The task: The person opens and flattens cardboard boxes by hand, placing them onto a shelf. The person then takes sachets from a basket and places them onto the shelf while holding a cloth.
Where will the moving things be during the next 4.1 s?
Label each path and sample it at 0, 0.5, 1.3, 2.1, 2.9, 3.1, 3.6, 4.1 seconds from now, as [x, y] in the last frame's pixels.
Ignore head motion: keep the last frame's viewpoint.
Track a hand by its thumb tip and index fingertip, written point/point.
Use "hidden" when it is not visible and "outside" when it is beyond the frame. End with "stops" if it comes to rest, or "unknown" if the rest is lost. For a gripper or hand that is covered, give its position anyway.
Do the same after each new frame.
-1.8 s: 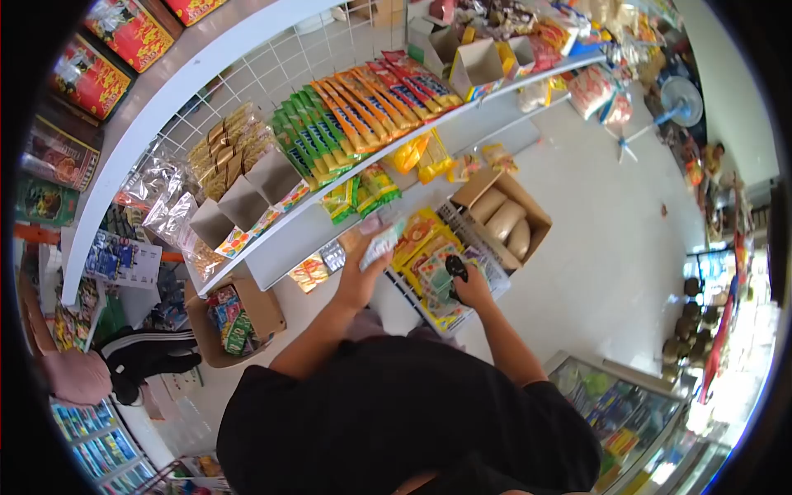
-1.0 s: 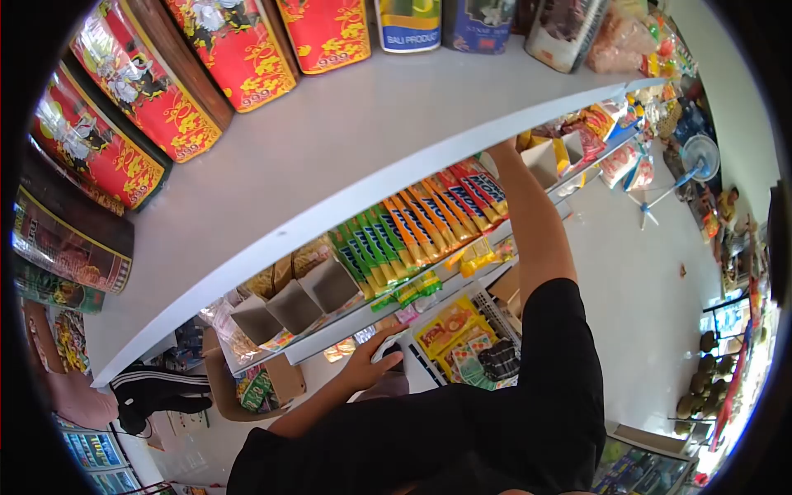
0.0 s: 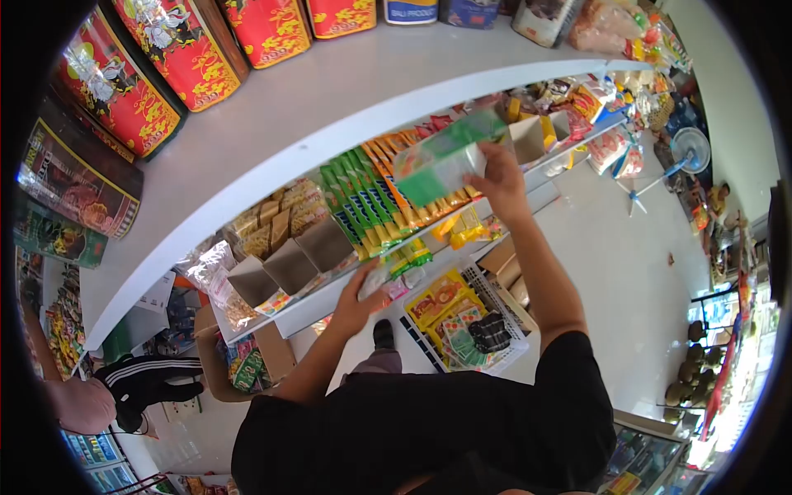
green Nutrijell cardboard box: [450, 158] [521, 272] [516, 351] [499, 337] [491, 350] [485, 348] [490, 374] [491, 379]
green and white fruit-print sachets: [372, 281] [443, 300] hidden hidden [375, 211] [383, 222] stops
left hand: [384, 291]/[376, 260] [462, 328]/[431, 264] [494, 377]/[500, 331] [464, 338]/[473, 309] [424, 237]/[396, 196] [463, 338]/[467, 297] [480, 376]/[488, 341] [483, 378]/[479, 334]
right hand: [468, 177]/[478, 144] [539, 308]/[546, 280] [530, 388]/[535, 382] [522, 359]/[534, 340] [497, 362]/[510, 353] [490, 365]/[501, 352] [555, 345]/[560, 311] [516, 371]/[513, 358]

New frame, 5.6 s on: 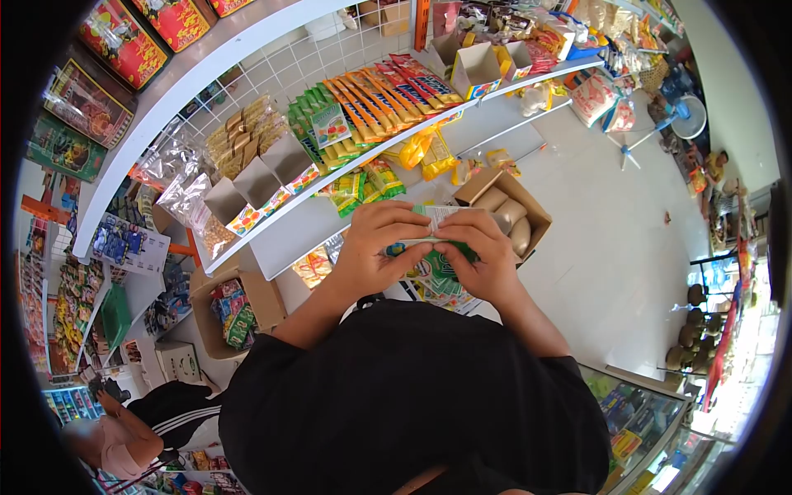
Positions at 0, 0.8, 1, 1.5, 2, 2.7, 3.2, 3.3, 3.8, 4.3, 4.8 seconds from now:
green Nutrijell cardboard box: [432, 241] [423, 238] [422, 241] [419, 227] [402, 219] [426, 232] [423, 239] [417, 239] [435, 240] [475, 254] [439, 233]
left hand: [426, 250]/[427, 232] [419, 242]/[420, 237] [418, 244]/[420, 239] [417, 257]/[415, 249] [409, 255]/[404, 251] [422, 246]/[411, 212] [413, 251]/[403, 226] [408, 251]/[398, 226] [428, 263]/[419, 225] [469, 267]/[458, 238] [430, 238]/[418, 218]
right hand: [442, 245]/[443, 233] [439, 241]/[439, 239] [437, 241]/[437, 241] [430, 255]/[441, 248] [436, 235]/[455, 211] [450, 235]/[470, 196] [437, 258]/[436, 235] [429, 258]/[430, 233] [442, 258]/[448, 226] [483, 264]/[487, 233] [449, 232]/[449, 217]

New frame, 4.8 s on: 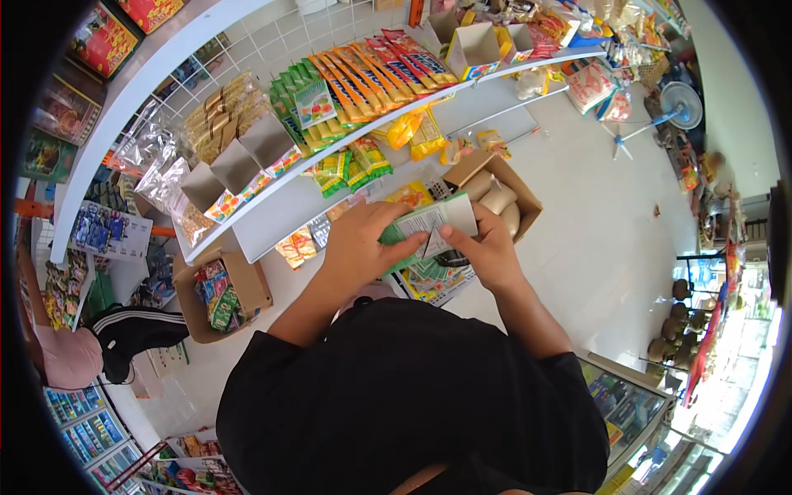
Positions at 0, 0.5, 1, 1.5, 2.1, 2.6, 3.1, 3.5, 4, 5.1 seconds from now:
green Nutrijell cardboard box: [429, 230] [391, 203] [368, 203] [414, 204] [440, 228] [435, 230] [432, 214] [413, 211] [422, 216] [413, 219]
left hand: [419, 236]/[407, 213] [381, 202]/[372, 186] [363, 186]/[358, 180] [380, 197]/[381, 167] [424, 217]/[418, 192] [422, 236]/[410, 191] [421, 238]/[398, 176] [403, 230]/[371, 169] [408, 229]/[389, 180] [396, 213]/[371, 183]
right hand: [440, 230]/[441, 212] [393, 200]/[396, 198] [377, 229]/[382, 207] [428, 221]/[438, 213] [443, 227]/[438, 222] [438, 239]/[437, 229] [431, 243]/[433, 230] [419, 250]/[427, 224] [424, 243]/[438, 211] [418, 239]/[417, 216]

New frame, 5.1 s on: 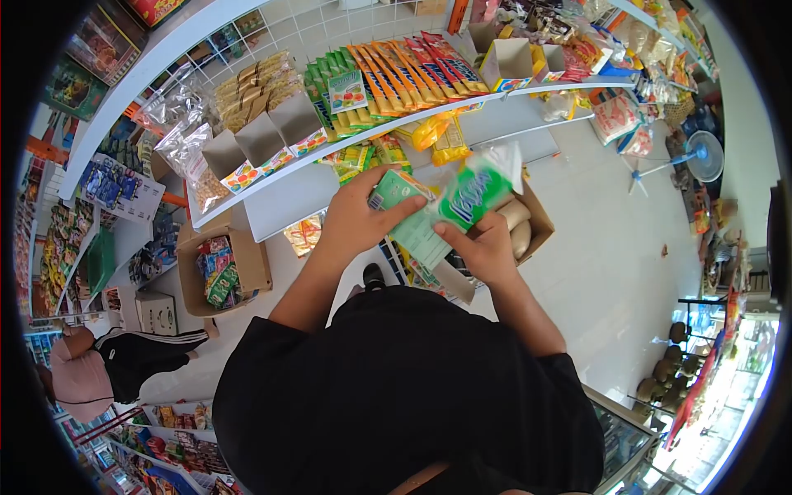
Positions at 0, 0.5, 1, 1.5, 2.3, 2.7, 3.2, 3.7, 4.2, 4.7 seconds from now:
green Nutrijell cardboard box: [433, 210] [412, 210] [416, 207] [408, 203] [411, 202] [422, 204] [432, 195] [421, 222] [424, 198] [405, 184]
torn green cardboard piece: hidden hidden hidden hidden hidden hidden hidden [452, 225] [459, 211] [461, 252]
left hand: [417, 201]/[396, 170] [411, 196]/[380, 165] [412, 207]/[380, 167] [417, 218]/[379, 161] [416, 226]/[359, 163] [429, 224]/[369, 167] [435, 222]/[381, 158] [418, 205]/[402, 186] [405, 197]/[401, 181] [388, 188]/[381, 171]
right hand: [436, 230]/[438, 207] [433, 231]/[440, 197] [432, 238]/[439, 199] [431, 236]/[440, 195] [431, 244]/[456, 185] [439, 241]/[475, 185] [447, 243]/[495, 193] [449, 234]/[462, 209] [447, 231]/[463, 203] [454, 263]/[466, 247]

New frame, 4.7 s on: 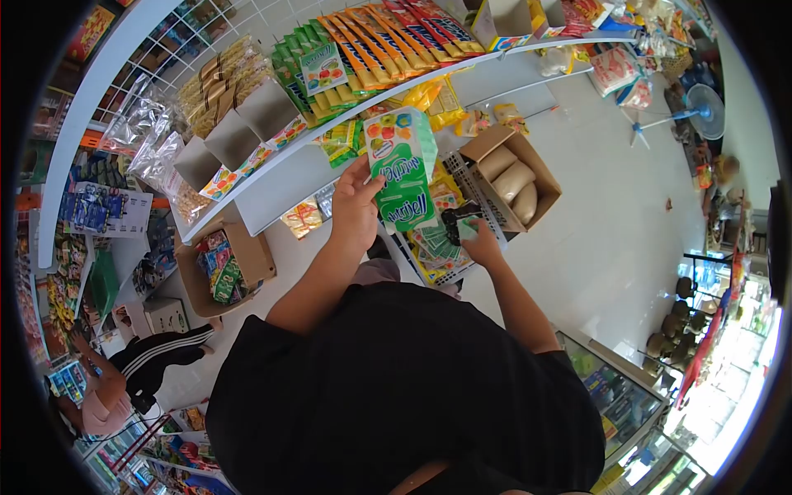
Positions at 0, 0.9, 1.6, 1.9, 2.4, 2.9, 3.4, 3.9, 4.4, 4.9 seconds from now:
green Nutrijell cardboard box: [401, 170] [426, 244] [423, 262] [426, 267] [450, 260] [460, 283] [462, 286] [463, 281] [453, 287] [456, 282]
left hand: [382, 178]/[372, 157] [411, 232]/[421, 200] [431, 236]/[426, 230] [441, 236]/[437, 231] [447, 246]/[443, 241] [462, 258]/[458, 255] [465, 249]/[461, 247] [469, 252]/[469, 242] [465, 261]/[464, 244] [466, 252]/[459, 230]
right hand: [461, 241]/[473, 222] [440, 237]/[437, 212] [457, 230]/[461, 211] [455, 240]/[458, 219] [462, 247]/[459, 232] [472, 265]/[472, 246] [480, 264]/[488, 250] [483, 265]/[490, 250] [479, 269]/[486, 254] [484, 258]/[489, 247]

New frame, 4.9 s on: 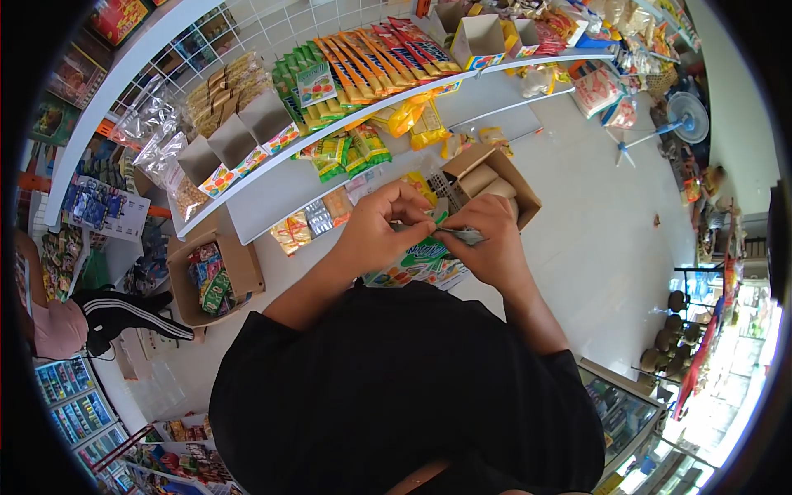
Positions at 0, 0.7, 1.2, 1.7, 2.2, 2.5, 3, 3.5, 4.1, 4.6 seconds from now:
green Nutrijell cardboard box: [421, 256] [416, 223] [400, 241] [408, 250] [404, 265] [391, 264] [392, 256] [395, 247] [409, 235] [416, 230]
left hand: [429, 228]/[422, 208] [403, 200]/[396, 169] [406, 227]/[404, 207] [415, 234]/[417, 222] [411, 241]/[413, 226] [409, 244]/[411, 237] [404, 249]/[407, 234] [404, 231]/[412, 218] [421, 216]/[419, 209] [427, 211]/[423, 203]
right hand: [447, 236]/[449, 223] [446, 220]/[444, 214] [426, 231]/[424, 228] [427, 231]/[424, 228] [422, 242]/[422, 235] [420, 242]/[420, 237] [416, 242]/[419, 236] [416, 240]/[419, 230] [425, 231]/[432, 218] [431, 232]/[438, 216]

